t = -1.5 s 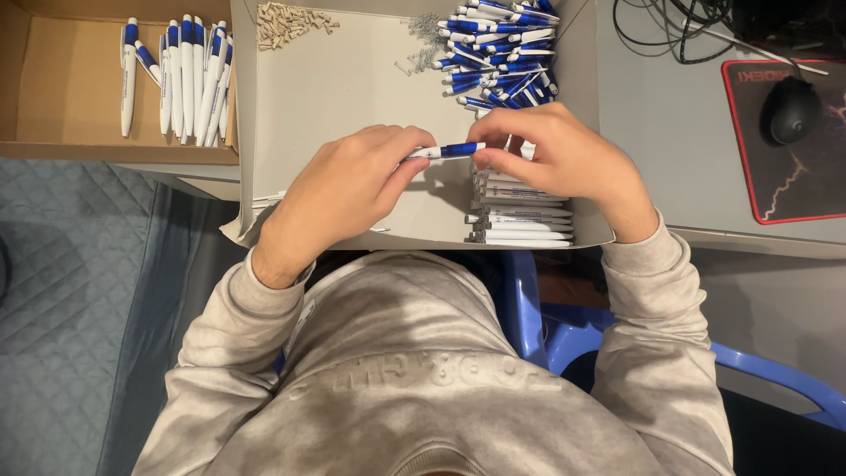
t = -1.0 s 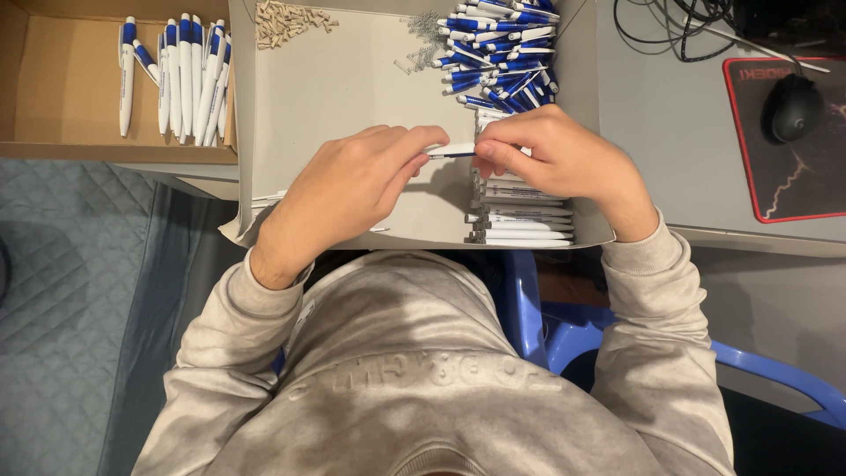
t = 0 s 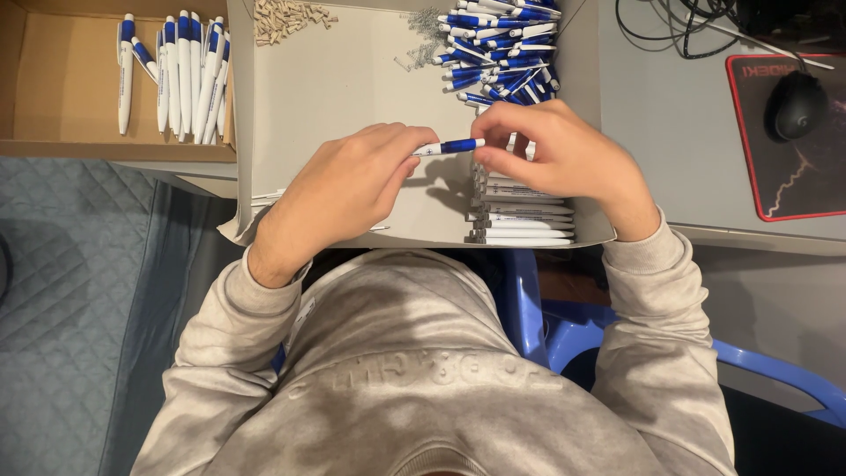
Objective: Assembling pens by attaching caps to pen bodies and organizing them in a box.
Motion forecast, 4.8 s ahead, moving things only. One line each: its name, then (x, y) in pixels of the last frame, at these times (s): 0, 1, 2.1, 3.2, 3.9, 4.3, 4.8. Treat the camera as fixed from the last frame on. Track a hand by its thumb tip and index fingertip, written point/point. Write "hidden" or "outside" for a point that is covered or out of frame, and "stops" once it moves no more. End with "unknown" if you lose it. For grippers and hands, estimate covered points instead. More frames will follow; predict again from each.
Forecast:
left hand: (410, 158)/(435, 144) (409, 150)/(432, 141) (426, 162)/(437, 155) (425, 171)/(436, 150) (424, 172)/(432, 157) (425, 160)/(436, 161) (412, 155)/(439, 146)
right hand: (482, 147)/(476, 143) (476, 154)/(476, 151) (475, 159)/(471, 158) (482, 143)/(483, 170) (480, 145)/(483, 173) (475, 154)/(472, 158) (483, 140)/(479, 160)

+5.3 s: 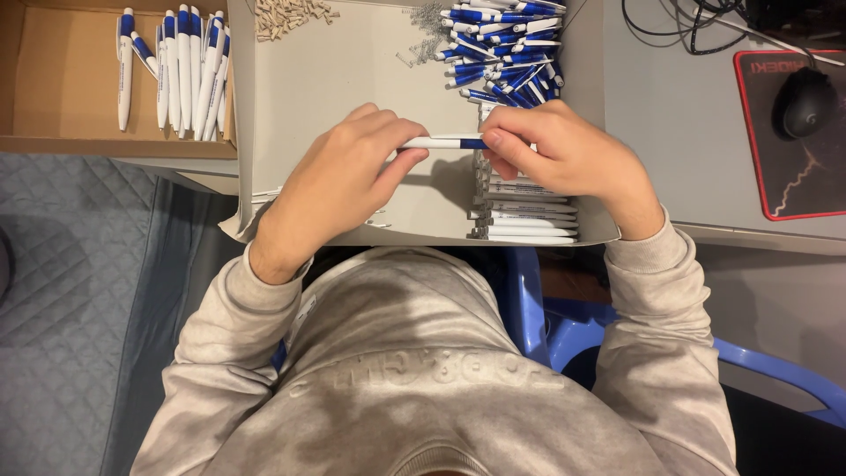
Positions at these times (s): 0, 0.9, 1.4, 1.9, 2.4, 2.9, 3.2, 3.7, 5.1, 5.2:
white pen with blue cap: (434, 143) (385, 83) (139, 45) (150, 52) (167, 64) stops
thin white ink refill: hidden hidden hidden hidden hidden hidden hidden hidden (375, 160) (394, 138)
left hand: (417, 149)/(426, 142) (346, 105)/(351, 81) (144, 63)/(123, 47) (274, 92)/(268, 65) (321, 149)/(320, 166) (332, 162)/(327, 180) (330, 169)/(326, 185) (336, 162)/(322, 171) (368, 154)/(371, 151) (398, 141)/(399, 130)
right hand: (489, 129)/(485, 157) (486, 152)/(471, 135) (482, 161)/(476, 166) (482, 167)/(479, 170) (484, 173)/(480, 179) (483, 178)/(478, 183) (484, 180)/(477, 184) (483, 181)/(476, 185) (483, 179)/(476, 182) (481, 175)/(472, 171)

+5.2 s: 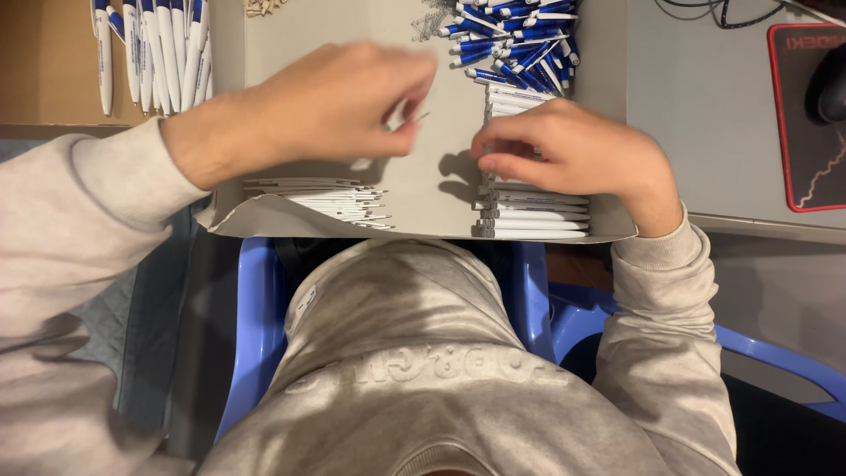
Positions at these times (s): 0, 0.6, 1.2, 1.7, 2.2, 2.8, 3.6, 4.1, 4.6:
thin white ink refill: (394, 124) (526, 100) (504, 135) (498, 136) (498, 135) (499, 124) (376, 78) (374, 88) (394, 97)
small metal spring: hidden hidden hidden hidden hidden hidden (415, 79) (415, 90) (434, 99)
white pen barrel: hidden hidden hidden hidden hidden hidden (536, 148) (543, 108) (505, 98)
left hand: (398, 127)/(399, 115) (564, 102)/(504, 56) (505, 37)/(528, 47) (517, 78)/(538, 85) (513, 80)/(535, 85) (513, 106)/(519, 116) (404, 83)/(409, 78) (393, 92)/(398, 90) (415, 100)/(415, 96)
right hand: (488, 165)/(478, 159) (511, 129)/(514, 144) (492, 153)/(490, 158) (493, 151)/(514, 170) (494, 151)/(513, 169) (496, 133)/(503, 145) (523, 152)/(511, 151) (520, 101)/(501, 96) (478, 100)/(465, 83)

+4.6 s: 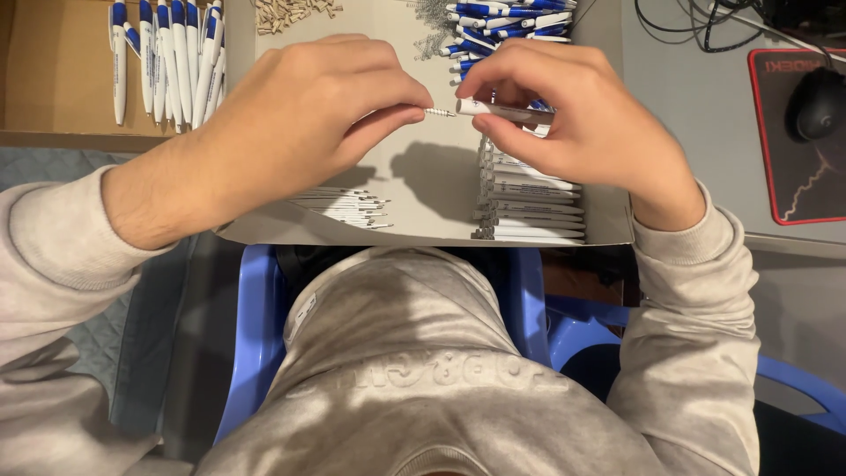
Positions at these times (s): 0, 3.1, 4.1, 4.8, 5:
white pen barrel: (504, 112) (446, 144) stops
left hand: (420, 113)/(420, 109) (417, 55)/(425, 52) (445, 125)/(449, 123) (444, 133)/(436, 135) (447, 133)/(451, 127)
right hand: (479, 114)/(467, 98) (455, 143)/(449, 130) (454, 143)/(453, 140) (516, 80)/(508, 86) (498, 88)/(495, 94)

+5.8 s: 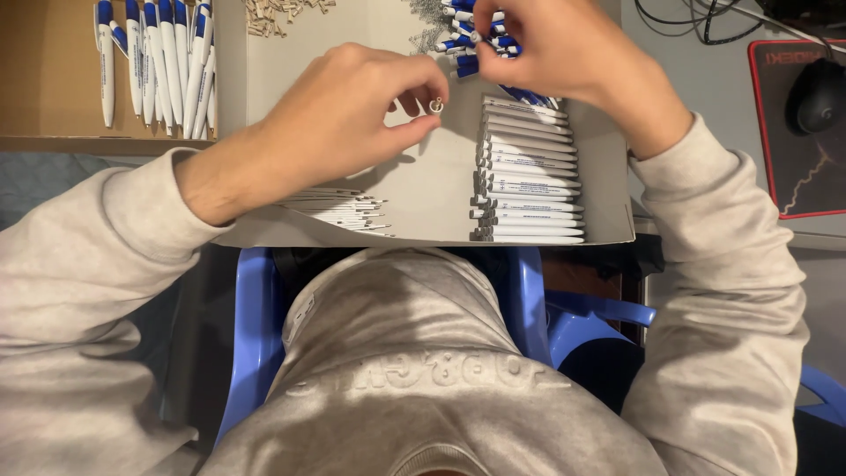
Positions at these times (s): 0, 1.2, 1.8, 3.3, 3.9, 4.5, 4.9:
white pen barrel: (430, 124) (424, 136) (424, 137) (411, 172) (411, 158) (410, 151) (410, 144)
blue pen cap with white clip: (500, 40) (455, 94) (449, 103) (473, 165) (467, 156) (463, 149) (463, 140)
left hand: (433, 120)/(438, 107) (426, 135)/(423, 125) (421, 144)/(418, 141) (423, 178)/(423, 163) (420, 160)/(414, 167) (416, 160)/(424, 147) (412, 153)/(421, 143)
right hand: (487, 54)/(488, 39) (459, 92)/(458, 79) (447, 100)/(446, 92) (491, 175)/(480, 144) (493, 163)/(480, 154) (489, 143)/(484, 161) (489, 149)/(480, 133)

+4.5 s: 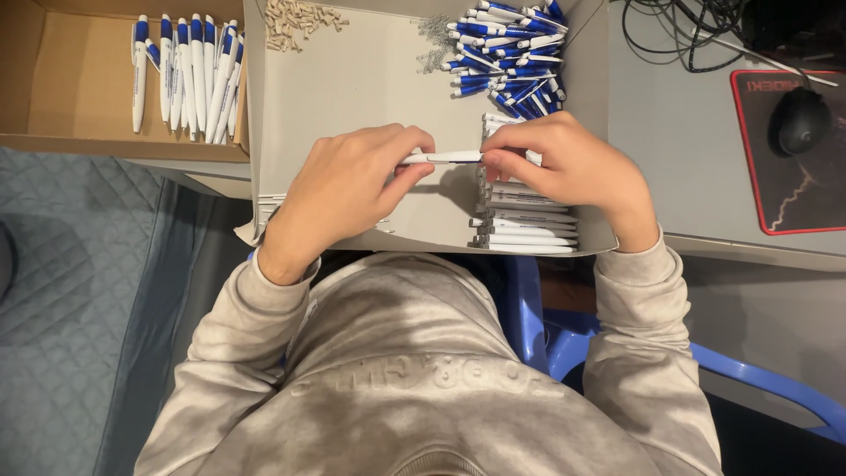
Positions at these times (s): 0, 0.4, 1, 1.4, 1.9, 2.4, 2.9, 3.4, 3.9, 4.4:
right hand: (487, 153)/(483, 170) (488, 159)/(479, 144) (492, 148)/(482, 150) (492, 149)/(486, 146) (492, 151)/(486, 140) (492, 149)/(485, 150) (493, 147)/(489, 159) (489, 157)/(488, 155) (487, 159)/(484, 156) (488, 150)/(483, 161)

